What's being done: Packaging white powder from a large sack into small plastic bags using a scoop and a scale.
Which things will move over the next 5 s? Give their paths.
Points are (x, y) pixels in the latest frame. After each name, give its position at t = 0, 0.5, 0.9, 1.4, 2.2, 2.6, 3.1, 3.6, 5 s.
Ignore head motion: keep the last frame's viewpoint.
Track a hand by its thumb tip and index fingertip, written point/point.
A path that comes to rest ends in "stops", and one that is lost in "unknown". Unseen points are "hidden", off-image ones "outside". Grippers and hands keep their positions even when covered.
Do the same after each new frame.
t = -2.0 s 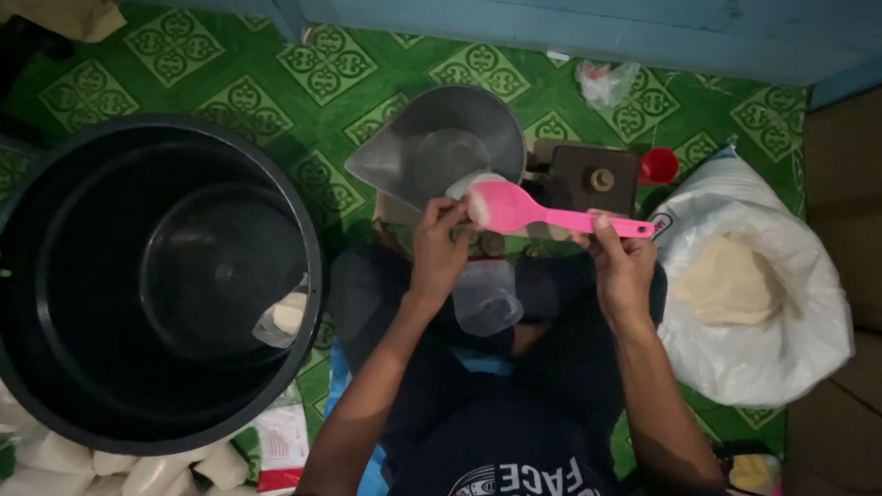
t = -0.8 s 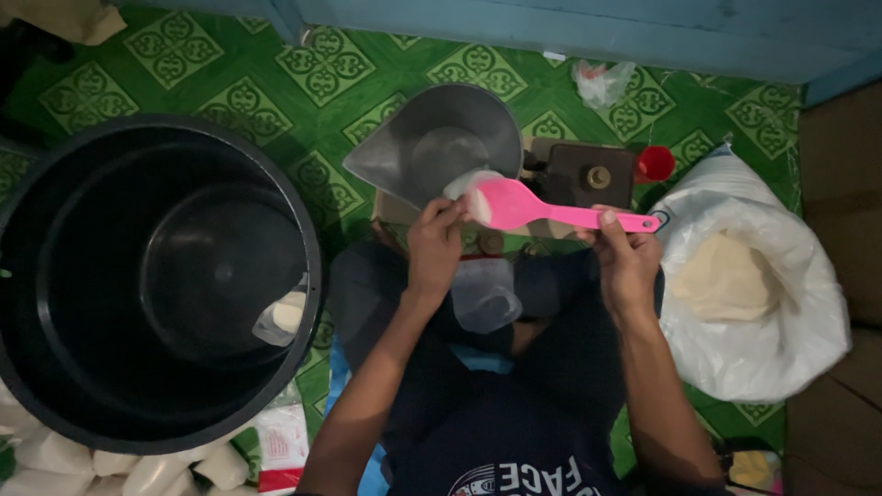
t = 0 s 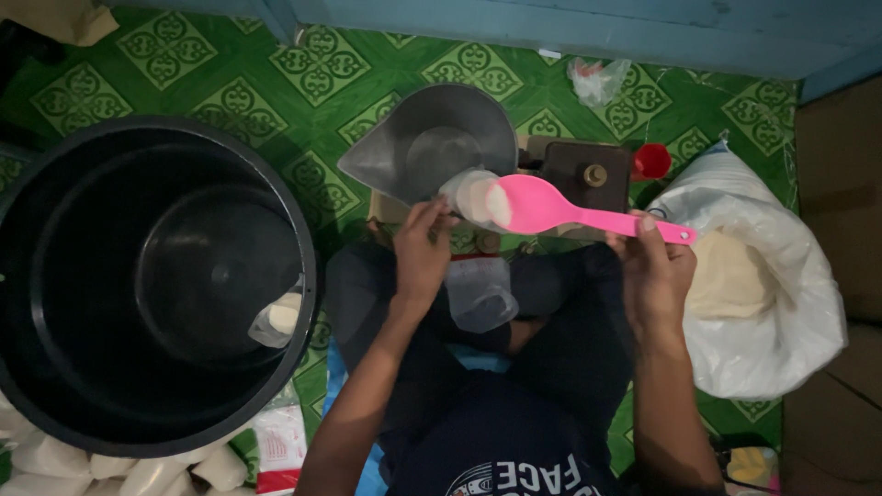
pink plastic scoop: (575, 214) (633, 220) (685, 233) (688, 236) (683, 236) (682, 233) (680, 233) stops
left hand: (443, 219)/(447, 197) (441, 244)/(429, 215) (447, 253)/(425, 214) stops
right hand: (645, 220)/(634, 214) (715, 240)/(704, 235) (767, 260)/(757, 252) (767, 263)/(755, 251) (759, 261)/(749, 249) (757, 259)/(747, 249) (757, 260)/(746, 253) (754, 258)/(739, 253) (747, 258)/(733, 253)

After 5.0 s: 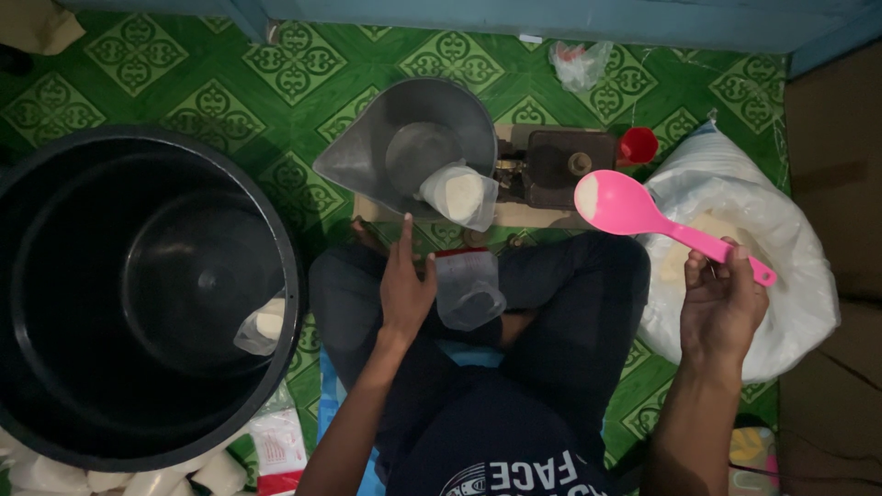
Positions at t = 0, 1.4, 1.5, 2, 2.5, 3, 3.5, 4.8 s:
pink plastic scoop: (663, 226) (687, 240) (707, 249) (739, 308) (721, 307) (726, 309) (762, 300) (550, 231)
left hand: (432, 255)/(407, 215) (392, 272)/(377, 241) (386, 273)/(375, 248) (391, 274)/(376, 253) (393, 271)/(380, 253) (393, 271)/(376, 255) (394, 275)/(381, 256) (359, 280)/(353, 265)
right hand: (738, 248)/(724, 243) (763, 267)/(748, 261) (782, 281)/(770, 275) (772, 350)/(765, 346) (755, 347)/(746, 343) (761, 346)/(751, 342) (823, 338)/(819, 336) (607, 237)/(609, 238)

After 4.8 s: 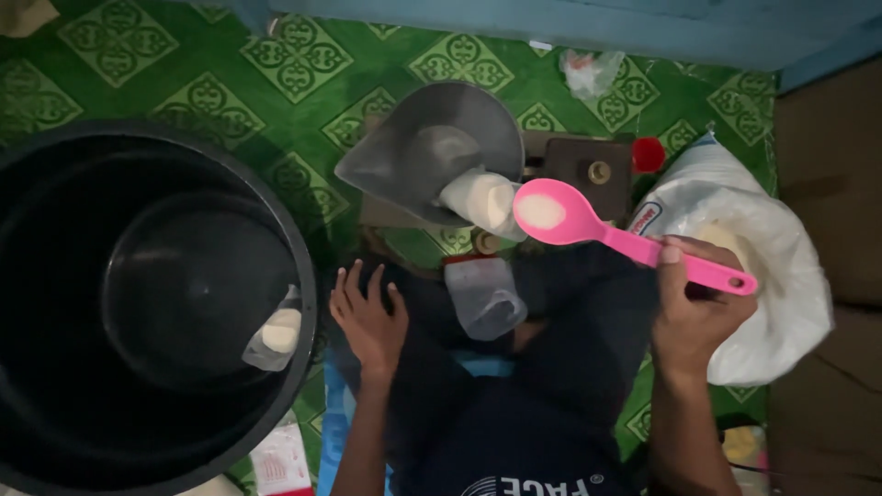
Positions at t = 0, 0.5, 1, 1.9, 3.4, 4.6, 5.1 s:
pink plastic scoop: (609, 236) (598, 231) (601, 231) (678, 229) (592, 237) (685, 229) (621, 240)
right hand: (672, 243)/(673, 244) (657, 241)/(656, 239) (661, 236)/(665, 240) (765, 248)/(755, 248) (646, 249)/(645, 247) (770, 246)/(761, 250) (689, 253)/(688, 250)

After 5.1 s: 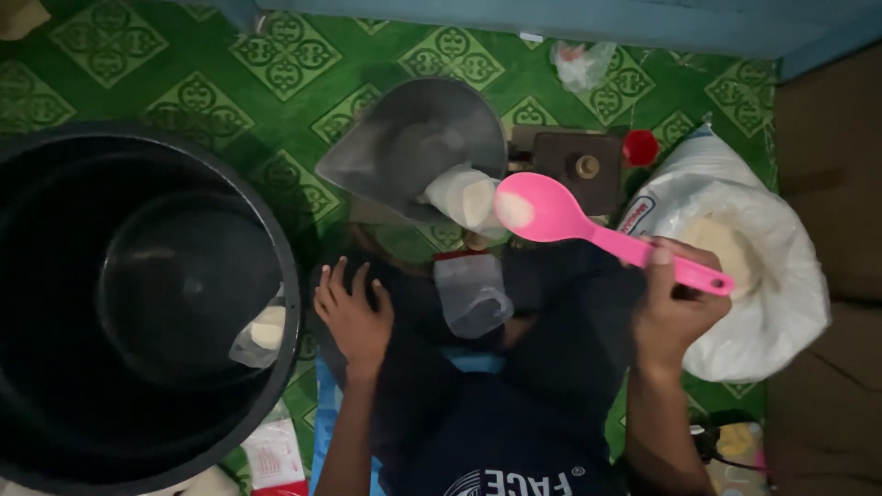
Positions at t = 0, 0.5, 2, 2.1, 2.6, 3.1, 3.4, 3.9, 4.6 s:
pink plastic scoop: (597, 234) (565, 235) (669, 222) (669, 221) (587, 233) (568, 235) (568, 233) (596, 227) (752, 233)
right hand: (663, 247)/(664, 244) (610, 245)/(620, 252) (754, 241)/(741, 245) (753, 241)/(742, 247) (647, 248)/(648, 246) (623, 247)/(623, 245) (620, 244)/(623, 243) (669, 232)/(668, 241) (834, 263)/(821, 260)

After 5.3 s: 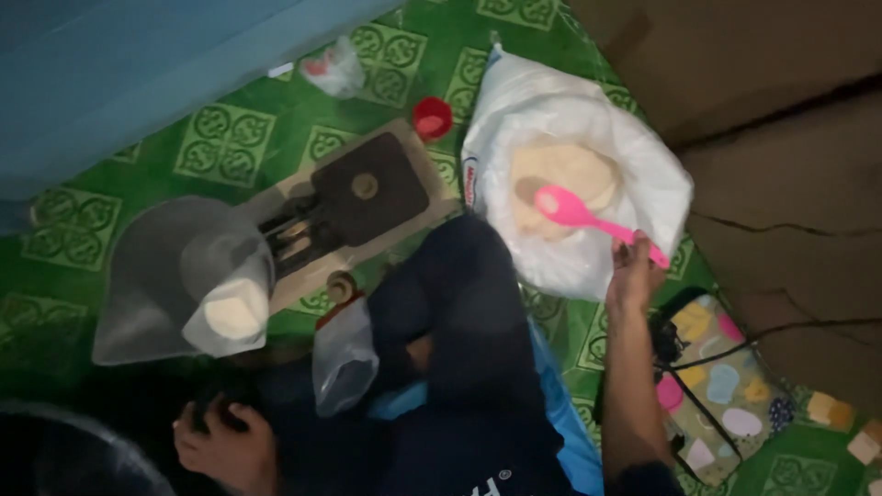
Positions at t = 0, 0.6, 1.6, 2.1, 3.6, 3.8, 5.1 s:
pink plastic scoop: (597, 222) (599, 226) (608, 219) (564, 230) (193, 397) (193, 394) (317, 294)
left hand: (229, 406)/(222, 404) (231, 404)/(222, 400) (226, 411)/(218, 405) (222, 418)/(214, 411) (209, 430)/(200, 419) stops
right hand: (639, 235)/(645, 236) (640, 236)/(637, 243) (656, 233)/(653, 233) (642, 233)/(639, 233) (283, 347)/(285, 349) (282, 344)/(286, 343) (418, 255)/(416, 255)

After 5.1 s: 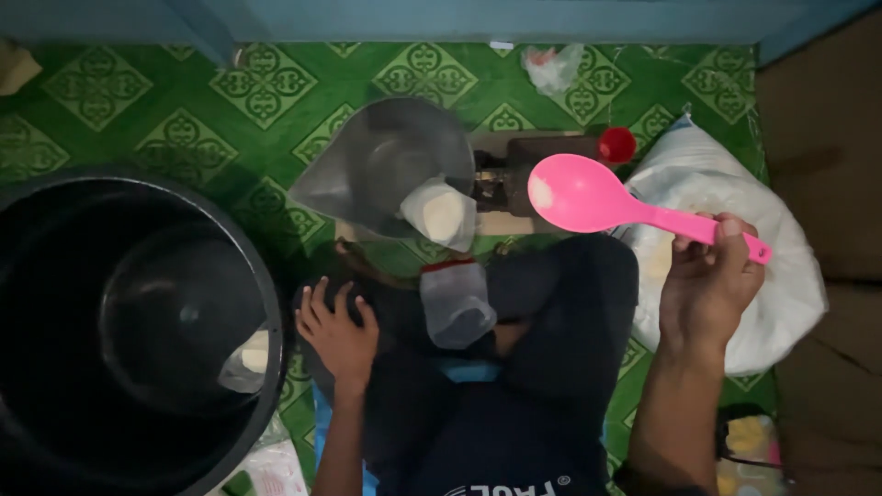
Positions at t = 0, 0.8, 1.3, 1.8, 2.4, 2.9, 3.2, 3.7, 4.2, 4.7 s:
pink plastic scoop: (639, 212) (746, 293) (698, 263) stops
small clear bag of white powder: (440, 214) (440, 214) (440, 214) (440, 214) (440, 214) (439, 210) (437, 211) (435, 209) (409, 205) (302, 275)
left hand: (356, 299)/(351, 285) (369, 294)/(357, 287) (372, 292)/(361, 286) (358, 305)/(363, 296) (433, 248)/(402, 224) (422, 233)/(406, 204) (416, 232)/(406, 205) (408, 231)/(402, 205) (363, 220)/(367, 194) (199, 318)/(168, 248)
right hand: (726, 223)/(720, 224) (758, 310)/(763, 305) (708, 272)/(708, 259) (668, 310)/(670, 313) (477, 218)/(502, 227) (459, 200)/(475, 211) (458, 206)/(476, 211) (475, 195)/(476, 196) (437, 196)/(444, 186) (269, 276)/(313, 294)

